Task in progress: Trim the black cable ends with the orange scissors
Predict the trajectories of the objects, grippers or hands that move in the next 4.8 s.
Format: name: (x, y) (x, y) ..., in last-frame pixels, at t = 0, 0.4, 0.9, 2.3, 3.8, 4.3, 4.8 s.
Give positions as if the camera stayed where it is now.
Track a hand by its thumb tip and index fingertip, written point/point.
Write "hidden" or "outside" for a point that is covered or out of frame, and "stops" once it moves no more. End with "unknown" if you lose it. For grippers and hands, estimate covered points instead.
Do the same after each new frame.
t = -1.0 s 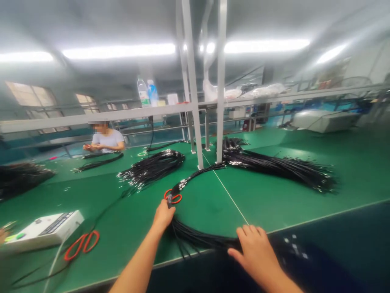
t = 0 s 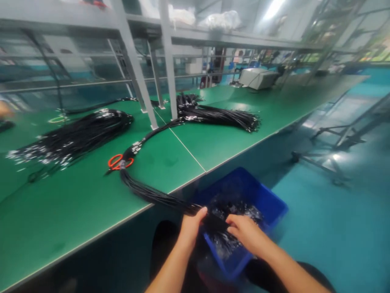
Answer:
long tied bundle of black cables: (126, 176) (121, 180) (118, 179) (120, 176) (114, 178) (130, 178) (119, 180)
left hand: (206, 208)/(203, 210) (214, 216)/(210, 215) (209, 213)/(208, 218) (210, 206)/(208, 215) (204, 207)/(204, 204) (130, 208)/(127, 203) (207, 206)/(210, 206)
right hand: (224, 228)/(223, 227) (219, 222)/(221, 232) (221, 228)/(229, 244) (219, 237)/(230, 247) (225, 234)/(234, 249) unknown

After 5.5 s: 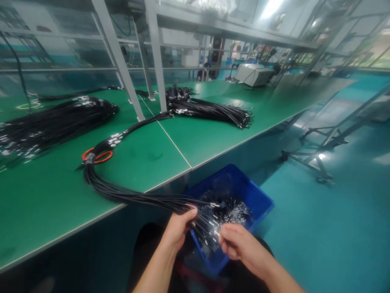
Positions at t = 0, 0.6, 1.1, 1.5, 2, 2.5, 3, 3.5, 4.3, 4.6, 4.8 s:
left hand: (198, 210)/(195, 208) (200, 207)/(194, 207) (198, 206)/(192, 208) (192, 203)/(191, 206) (193, 200)/(194, 203) (203, 209)/(199, 206) (205, 213)/(201, 219) (199, 206)/(198, 217) (204, 211)/(202, 221) (207, 214)/(201, 220) (207, 215)/(202, 220)
right hand: (219, 229)/(223, 243) (210, 235)/(219, 250) (214, 230)/(213, 242) (224, 224)/(223, 228) (212, 227)/(208, 231) (210, 229)/(213, 242) (206, 234)/(212, 250) (215, 235)/(214, 246) (201, 229)/(207, 239) (208, 234)/(212, 245) (207, 231)/(205, 239)

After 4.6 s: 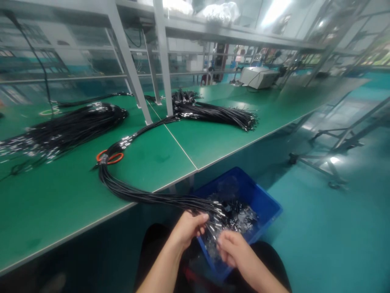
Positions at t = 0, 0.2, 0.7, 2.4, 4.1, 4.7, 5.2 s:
long tied bundle of black cables: (103, 172) (102, 171) (102, 171) (98, 169) (92, 179) (98, 173) (103, 167)
left hand: (212, 215)/(206, 221) (212, 216)/(207, 221) (211, 212)/(206, 217) (147, 179)/(149, 177) (116, 153)/(121, 153) unknown
right hand: (213, 235)/(218, 246) (213, 231)/(210, 240) (214, 241)/(218, 252) (239, 211)/(236, 214) unknown

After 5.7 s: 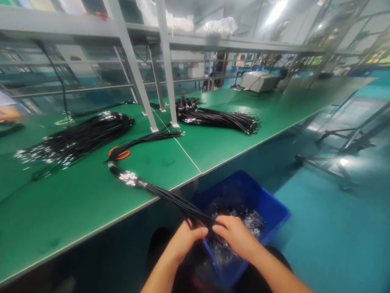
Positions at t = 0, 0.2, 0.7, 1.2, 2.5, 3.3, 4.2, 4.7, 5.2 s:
left hand: (210, 228)/(205, 223) (209, 224)/(205, 216) (211, 223)/(206, 222) (212, 219)/(207, 224) (211, 215)/(207, 219) (212, 225)/(207, 231) (212, 233)/(210, 231) (213, 232)/(210, 231) (213, 240)/(210, 234)
right hand: (212, 231)/(218, 235) (210, 230)/(212, 235) (206, 231)/(212, 246) (219, 242)/(225, 249) (216, 249)/(222, 252) (226, 251)/(229, 261) (225, 248)/(231, 260) (229, 242)/(233, 257) (233, 246)/(235, 257)

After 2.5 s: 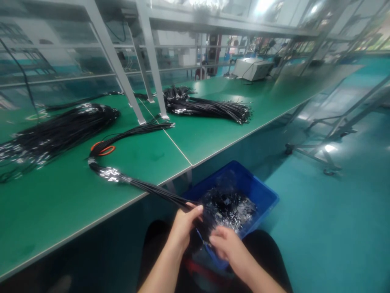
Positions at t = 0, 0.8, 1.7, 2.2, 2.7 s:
left hand: (203, 206)/(200, 210) (204, 216)/(200, 221) (205, 223)/(202, 221) (205, 222)/(203, 221) (205, 229)/(203, 224)
right hand: (208, 238)/(214, 240) (218, 239)/(221, 248) (217, 236)/(222, 247) (221, 230)/(224, 244) (225, 234)/(226, 244)

